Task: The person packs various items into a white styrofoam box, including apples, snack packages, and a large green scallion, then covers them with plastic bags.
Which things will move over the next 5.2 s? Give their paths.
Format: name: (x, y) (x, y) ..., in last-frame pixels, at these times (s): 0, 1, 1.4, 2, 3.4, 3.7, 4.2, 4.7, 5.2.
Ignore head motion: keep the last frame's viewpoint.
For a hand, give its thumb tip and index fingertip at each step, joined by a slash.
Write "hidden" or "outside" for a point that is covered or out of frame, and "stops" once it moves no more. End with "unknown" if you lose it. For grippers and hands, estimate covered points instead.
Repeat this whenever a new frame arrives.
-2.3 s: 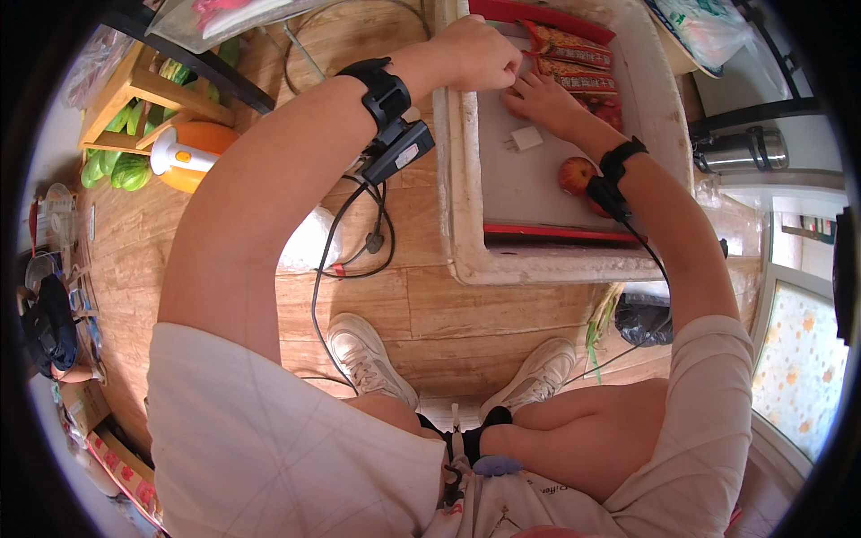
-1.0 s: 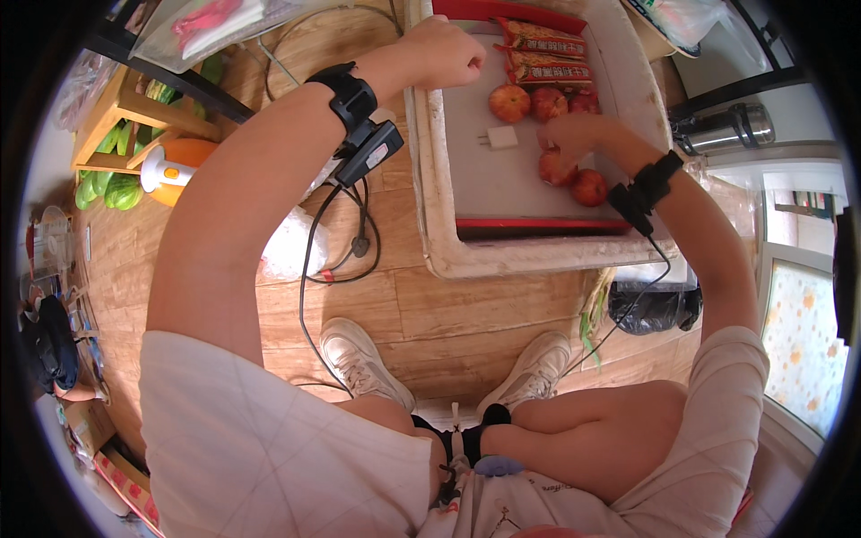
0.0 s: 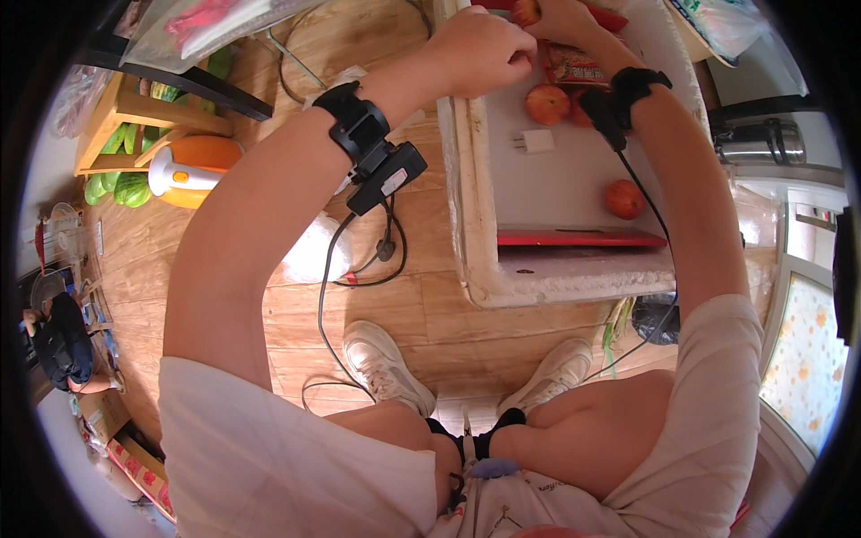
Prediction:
red apple: (623, 199) (623, 199) (624, 198) (524, 29) (528, 55) stops
bunch of large scallions: (618, 323) (618, 323) (618, 323) (618, 323) (618, 323) (618, 323) (631, 300) (730, 270) (679, 196)
left hand: (526, 63)/(522, 63) (508, 55)/(505, 56) (511, 57)/(504, 58) (516, 59)/(511, 56) (514, 57)/(509, 55) (515, 58)/(509, 58) (497, 55)/(494, 57) (499, 54)/(492, 56) (497, 46)/outside
right hand: (522, 29)/(534, 4) (571, 89)/(582, 74) (616, 209)/(625, 197) (521, 50)/(524, 9) (774, 157)/(770, 155) (677, 283)/(681, 283) (612, 291)/(617, 287) (673, 345)/(685, 336) (653, 273)/(649, 253)

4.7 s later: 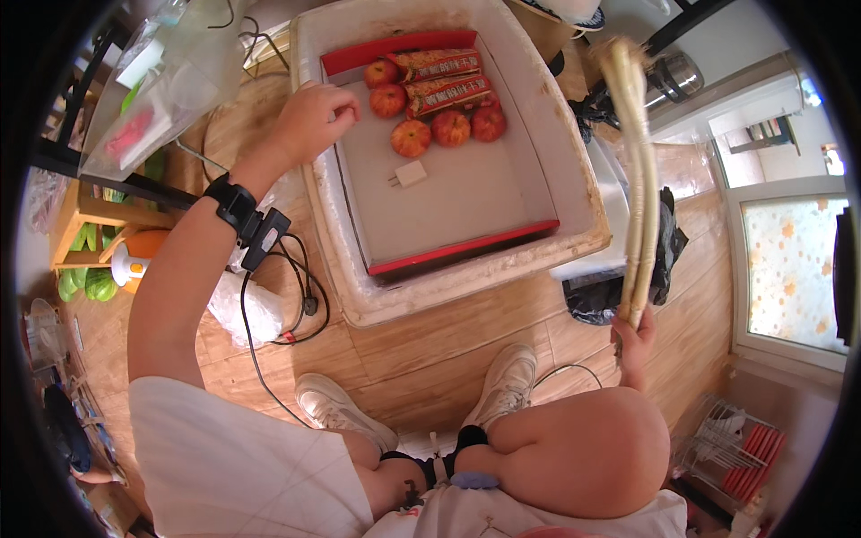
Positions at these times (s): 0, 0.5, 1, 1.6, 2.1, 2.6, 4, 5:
bunch of large scallions: (642, 222) (446, 170) (344, 226) (346, 228) (350, 241) stops
clear plastic bag: hidden hidden hidden hidden (259, 201) (250, 188) (261, 145) (265, 177)
left hand: (351, 110)/(349, 113) (349, 103)/(344, 38) (354, 104)/(364, 54) (356, 110)/(362, 91) (252, 227)/(244, 198) (226, 172)/(232, 178) (173, 182)/(170, 194) (260, 308)/(230, 264)
right hand: (616, 319)/(625, 306) (521, 251)/(517, 234) (389, 237)/(403, 238) (366, 235)/(414, 250) (472, 223)/(479, 228) (421, 208)/(404, 186) (363, 67)/(367, 53) (388, 171)/(377, 165)

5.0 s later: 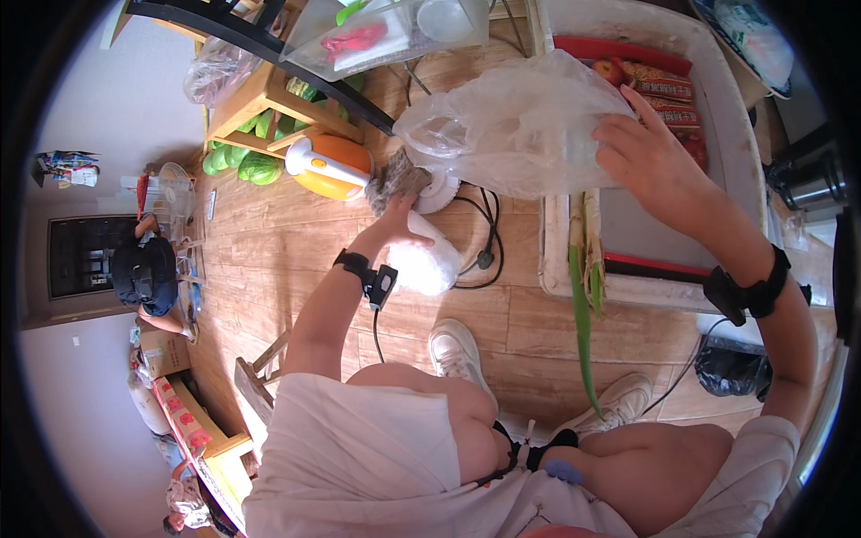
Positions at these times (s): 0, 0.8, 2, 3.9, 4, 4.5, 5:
clear plastic bag: (511, 128) (517, 127) (456, 166) (474, 145) (473, 139) (492, 89) (493, 92)
small filled white plastic bag: (425, 258) (421, 235) (448, 172) (489, 184) (485, 181) (490, 125) (533, 74)
left hand: (430, 244)/(412, 195) (411, 228)/(423, 209) (387, 100)/(378, 95) (441, 167)/(411, 76) (442, 177)/(407, 77) (510, 161)/(500, 108) (523, 143)/(517, 115)
right hand: (623, 169)/(618, 160) (619, 189)/(615, 181) (542, 286)/(532, 284) (462, 54)/(449, 43) (469, 43)/(456, 30) (581, 35)/(573, 30) (464, 181)/(449, 172)

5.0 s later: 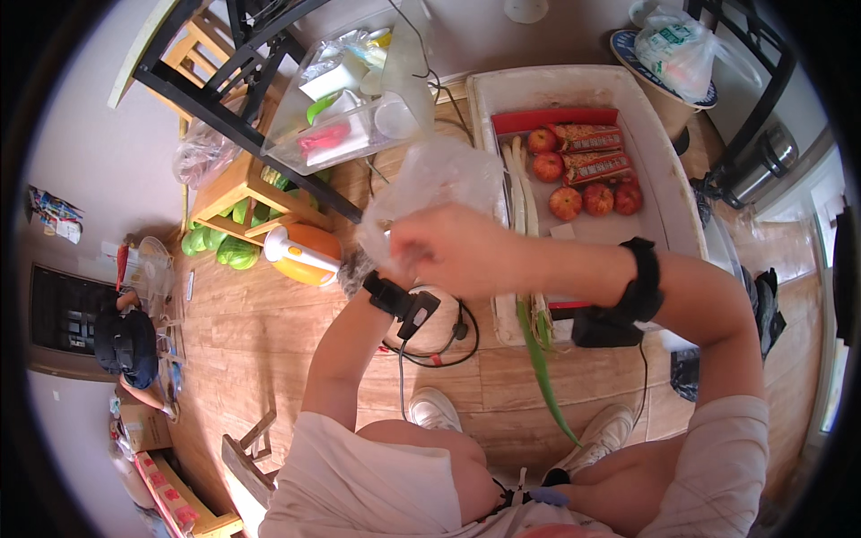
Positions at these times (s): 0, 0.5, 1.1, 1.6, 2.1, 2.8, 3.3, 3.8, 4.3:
clear plastic bag: (437, 182) (362, 227) (364, 231) (380, 159) (420, 135) (416, 142) (438, 194) (439, 211) (457, 140)
small filled white plastic bag: (455, 175) (423, 225) (454, 258) (459, 246) (460, 206) (416, 207) (473, 265) (489, 279) (447, 203)
left hand: (469, 221)/(461, 197) (415, 216)/(403, 199) (420, 230)/(413, 221) (391, 192)/(397, 197) (483, 241)/(451, 171) (420, 219)/(398, 192) (476, 282)/(466, 241) (484, 295)/(482, 260) (444, 270)/(437, 234)
right hand: (417, 262)/(404, 256) (441, 251)/(420, 179) (416, 245)/(408, 184) (439, 189)/(427, 172) (455, 175)/(452, 172) (465, 147)/(460, 163) (447, 213)/(427, 212) (439, 222)/(433, 223) (465, 121)/(469, 132)

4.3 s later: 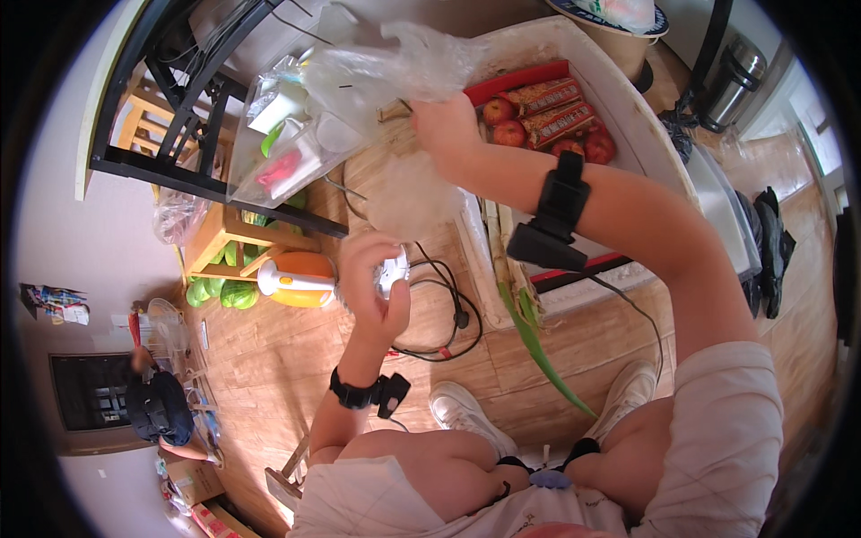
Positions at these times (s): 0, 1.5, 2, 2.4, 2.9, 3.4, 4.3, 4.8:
clear plastic bag: (404, 134) (436, 198) (416, 184) (374, 181) (371, 180) (359, 186) (368, 203) (388, 187)
small filled white plastic bag: (410, 199) (446, 199) (420, 184) (372, 177) (366, 177) (357, 184) (364, 206) (384, 190)
left hand: (413, 269)/(399, 235) (386, 245)/(383, 228) (384, 237)/(394, 225) (365, 217)/(382, 196) (356, 217)/(380, 199) (324, 220)/(370, 180) (384, 216)/(405, 182) (397, 216)/(409, 212)
right hand: (407, 114)/(413, 123) (374, 249)/(363, 229) (392, 239)/(380, 227) (405, 196)/(398, 184) (421, 197)/(401, 186) (421, 228)/(404, 211) (424, 195)/(420, 172) (436, 187)/(433, 171)

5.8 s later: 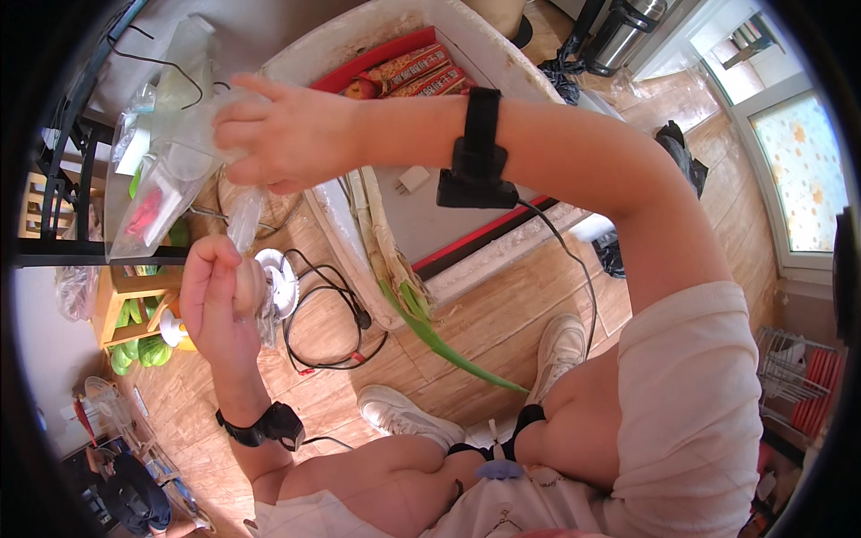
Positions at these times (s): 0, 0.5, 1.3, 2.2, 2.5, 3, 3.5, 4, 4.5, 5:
clear plastic bag: (229, 148) (280, 156) (442, 189) (426, 225) (402, 198) (416, 225) (421, 228) (413, 221) stops
small filled white plastic bag: (226, 132) (276, 148) (447, 201) (429, 228) (427, 229) (423, 230) (426, 233) (419, 229) (416, 220) (416, 220)
left hand: (223, 257)/(238, 248) (297, 236)/(299, 263) (324, 221)/(335, 213) (397, 279)/(404, 245) stops
right hand: (272, 183)/(252, 173) (328, 176)/(315, 172) (442, 180)/(427, 147) (428, 209)/(409, 202) (403, 173)/(392, 161) (419, 239)/(395, 216) (420, 222)/(394, 204) (441, 244)/(419, 233) (438, 205)/(413, 194) (723, 116)/(716, 102)

